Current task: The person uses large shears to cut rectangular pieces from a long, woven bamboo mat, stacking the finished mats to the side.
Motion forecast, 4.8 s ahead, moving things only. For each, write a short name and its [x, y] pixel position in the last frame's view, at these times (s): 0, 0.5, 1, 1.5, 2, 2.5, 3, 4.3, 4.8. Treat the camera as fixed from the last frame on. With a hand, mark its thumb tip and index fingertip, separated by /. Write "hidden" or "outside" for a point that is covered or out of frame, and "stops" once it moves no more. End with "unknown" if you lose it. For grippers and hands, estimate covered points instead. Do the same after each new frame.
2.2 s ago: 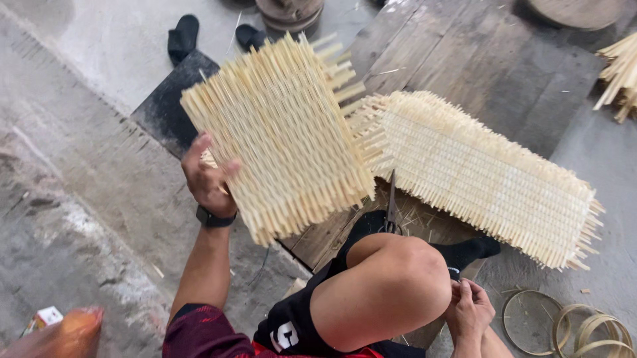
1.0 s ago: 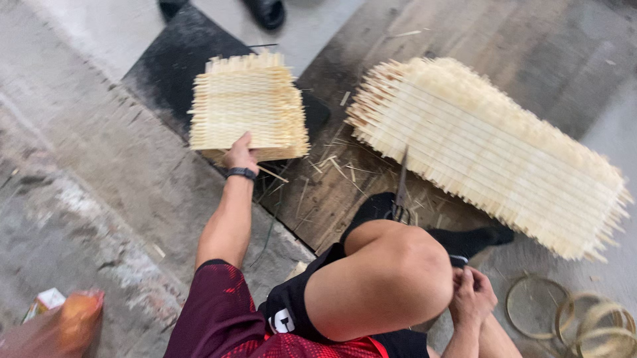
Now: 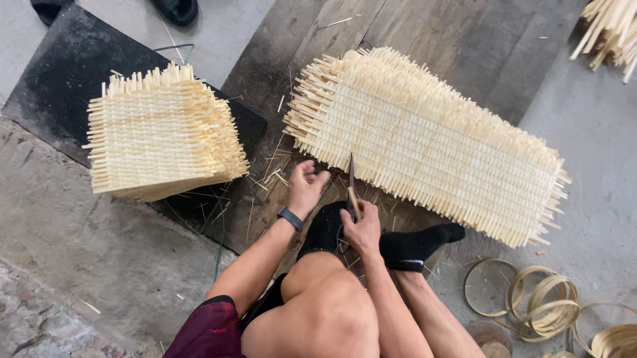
long woven bamboo mat: [428, 154] [428, 154] [428, 154] [451, 160] [517, 111] [487, 168] [454, 167] [527, 158] [474, 164]
thin bamboo measuring stick: [354, 206] [353, 216] [401, 241] [414, 262] [477, 263] [504, 257] [481, 246] [448, 257] [473, 235]
left hand: [332, 177]/[316, 165] [322, 150]/[310, 142] [322, 150]/[316, 147] [357, 146]/[337, 141] [442, 161]/[443, 160] [341, 148]/[342, 140] [331, 148]/[314, 145] [400, 163]/[405, 131] [341, 146]/[331, 145]
right hand: [349, 211]/[356, 204] [345, 218]/[356, 222] [400, 224]/[394, 225] [423, 246]/[411, 241] [540, 272]/[490, 233] [519, 234]/[523, 228] [491, 224]/[491, 220] [524, 251]/[503, 215] [490, 213]/[484, 220]

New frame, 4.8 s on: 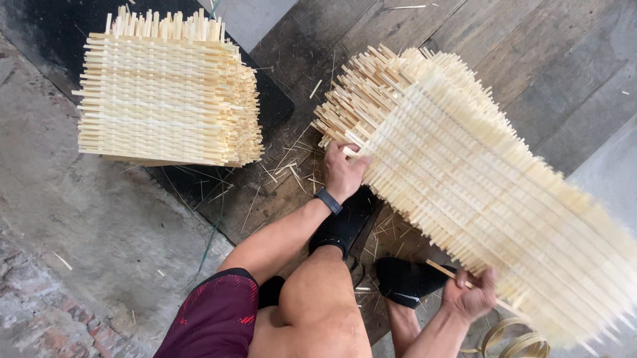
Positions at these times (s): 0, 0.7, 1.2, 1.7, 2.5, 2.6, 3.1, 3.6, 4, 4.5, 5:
long woven bamboo mat: [493, 209] [464, 197] [461, 191] [456, 191] [449, 193] [446, 183] [448, 184] [450, 191] [445, 183] [445, 189] [441, 192]
large metal shears: [362, 249] [362, 249] [362, 249] [362, 249] [362, 249] [347, 235] [353, 280] [385, 228] [387, 222] [379, 225] [390, 219]
thin bamboo measuring stick: [468, 284] [454, 268] [429, 284] [398, 173] [371, 160] [368, 158] [374, 157] [378, 161] [374, 159] [380, 167] [370, 168]
left hand: [370, 157]/[358, 151] [366, 152]/[338, 134] [362, 146]/[341, 135] [362, 149]/[364, 134] [366, 152]/[361, 134] [363, 150]/[359, 137] [365, 146]/[365, 142] [370, 151]/[368, 145] [364, 148]/[364, 144] [376, 170]/[382, 166] [379, 177]/[378, 175]
right hand: [493, 270]/[485, 275] [467, 250]/[465, 251] [453, 271]/[443, 270] [403, 185]/[402, 174] [338, 246]/[349, 247] [321, 265]/[343, 260] [335, 290]/[335, 295] [372, 232]/[355, 228] [370, 231]/[354, 236] [358, 236]/[354, 241] [371, 223]/[363, 234]

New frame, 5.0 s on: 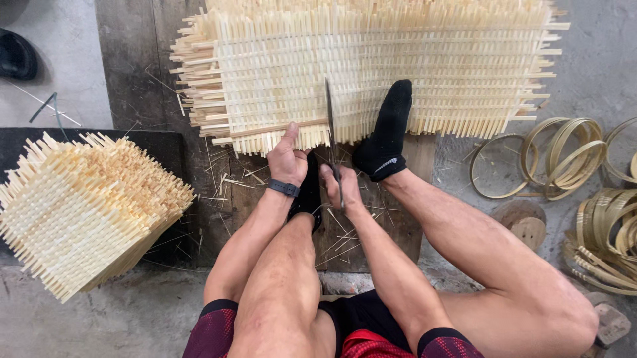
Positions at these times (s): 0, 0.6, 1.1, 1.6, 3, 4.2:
long woven bamboo mat: [373, 78] [382, 78] [410, 77] [424, 71] stops
square woven bamboo mat piece: hidden hidden [276, 93] [277, 94] [149, 139] [95, 198]
large metal shears: [333, 149] [331, 126] [331, 104] [331, 88] [284, 159] [290, 152]
thin bamboo measuring stick: [280, 127] [281, 129] [279, 134] [278, 135] [171, 185] [335, 174]
left hand: [292, 126]/[294, 124] [290, 129]/[294, 126] [288, 134]/[292, 128] [285, 133]/[290, 127] [196, 185]/[192, 175] [74, 241]/[55, 249]
right hand: [321, 168]/[328, 180] [322, 155]/[324, 166] [324, 133]/[328, 151] [326, 118]/[325, 134] [293, 189]/[308, 161] [338, 206]/[342, 202]

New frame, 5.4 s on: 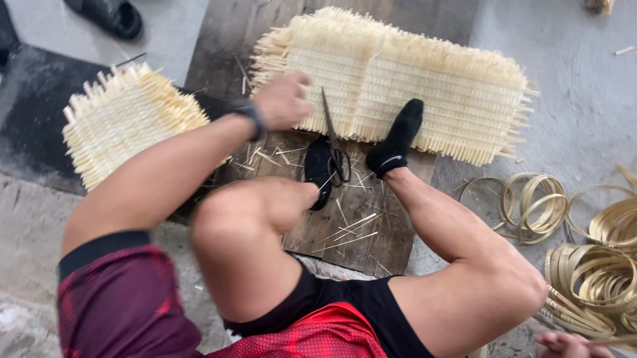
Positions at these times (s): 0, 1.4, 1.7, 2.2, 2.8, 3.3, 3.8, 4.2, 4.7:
long woven bamboo mat: [443, 104] [430, 105] [432, 104] [431, 110] [440, 108] [437, 110] [437, 117] stops
large metal shears: [333, 144] [333, 144] [333, 144] [333, 144] [372, 188] [414, 186] [413, 188] [412, 184] [416, 180]
thin bamboo measuring stick: [602, 341] [382, 112] [379, 112] [377, 116] [386, 108] [384, 113] [388, 119] stops
left hand: [307, 110]/[304, 85] [361, 113]/[359, 103] [359, 113]/[358, 104] [361, 108]/[355, 103] [368, 97]/[363, 91] [364, 101]/[360, 94] [370, 110]/[365, 99] [368, 111]/[365, 102] [367, 113]/[363, 104]
right hand: [433, 191]/[436, 188] [411, 115]/[409, 113] [409, 117]/[406, 114] [355, 166]/[361, 158] [367, 217]/[377, 212] [400, 199]/[392, 205] [400, 197]/[396, 210] [397, 196]/[393, 205] [403, 190]/[393, 201]

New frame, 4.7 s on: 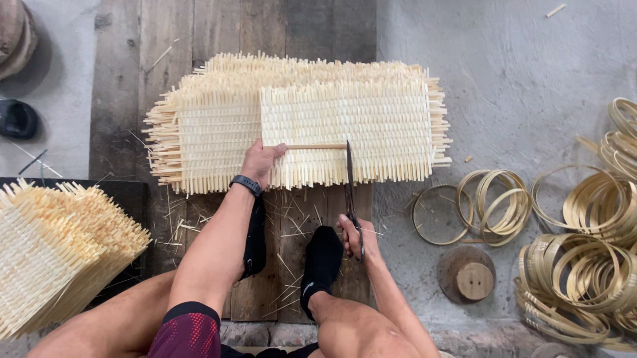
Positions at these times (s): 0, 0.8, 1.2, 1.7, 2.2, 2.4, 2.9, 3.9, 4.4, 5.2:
long woven bamboo mat: [348, 134] [347, 131] [347, 131] [346, 133] [344, 136] [343, 135] [342, 133] [334, 119] [302, 152] [300, 148]
large metal shears: [351, 204] [358, 218] [355, 213] [356, 210] [354, 212] [352, 212] [350, 219] [334, 212] [314, 223] [311, 205]
thin bamboo measuring stick: [307, 147] [305, 146] [304, 145] [302, 148] [300, 152] [299, 151] [299, 150] [271, 148] [260, 170] [259, 170]
left hand: [284, 147]/[281, 138] [282, 145]/[278, 137] [280, 146]/[278, 140] [278, 147]/[276, 139] [279, 152]/[274, 140] [278, 152]/[274, 141] [277, 151]/[275, 141] [245, 149]/[236, 137] [279, 192]/[288, 189] [287, 186]/[289, 184]
right hand: [343, 217]/[339, 229] [352, 232]/[343, 239] [350, 226]/[340, 234] [347, 223]/[347, 235] [345, 230]/[350, 240] [344, 228]/[346, 239] [343, 238]/[342, 243] [321, 238]/[331, 244] [306, 245]/[311, 254] [307, 225]/[313, 231]

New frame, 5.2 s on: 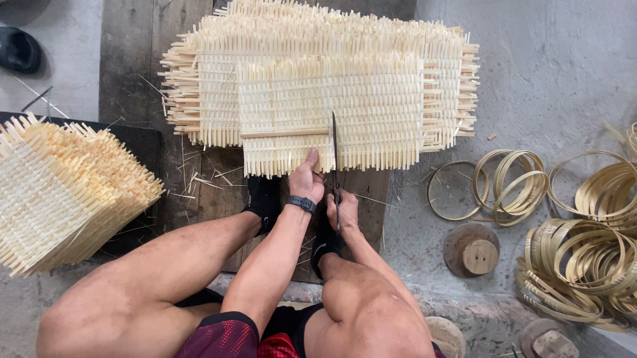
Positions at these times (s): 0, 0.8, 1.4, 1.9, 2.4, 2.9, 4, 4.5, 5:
long woven bamboo mat: [331, 114] [384, 124] [394, 135] stops
square woven bamboo mat piece: hidden [293, 131] [295, 132] [300, 139] [301, 140] [304, 141] [371, 127] [442, 135] [381, 143]
large metal shears: [335, 174] [340, 158] [347, 173] [345, 144] [343, 144] [343, 140] hidden [320, 142] [320, 142]
thin bamboo measuring stick: [285, 133] [290, 145] [291, 143] [295, 150] [288, 143] [290, 143] [416, 165] [492, 174] hidden
left hand: [312, 152]/[314, 151] [316, 166]/[318, 163] [315, 163]/[318, 160] [321, 172]/[320, 168] [322, 173]/[323, 170] [322, 174]/[324, 170] [365, 178]/[358, 164] [342, 180]/[336, 165] [350, 154]/[326, 140]
right hand: [329, 194]/[334, 200] [334, 184]/[335, 187] [341, 188]/[338, 201] [336, 165]/[337, 168] [349, 166]/[334, 167] [346, 160]/[334, 162] [407, 171]/[419, 170] [458, 177]/[463, 171] [409, 155]/[410, 151]

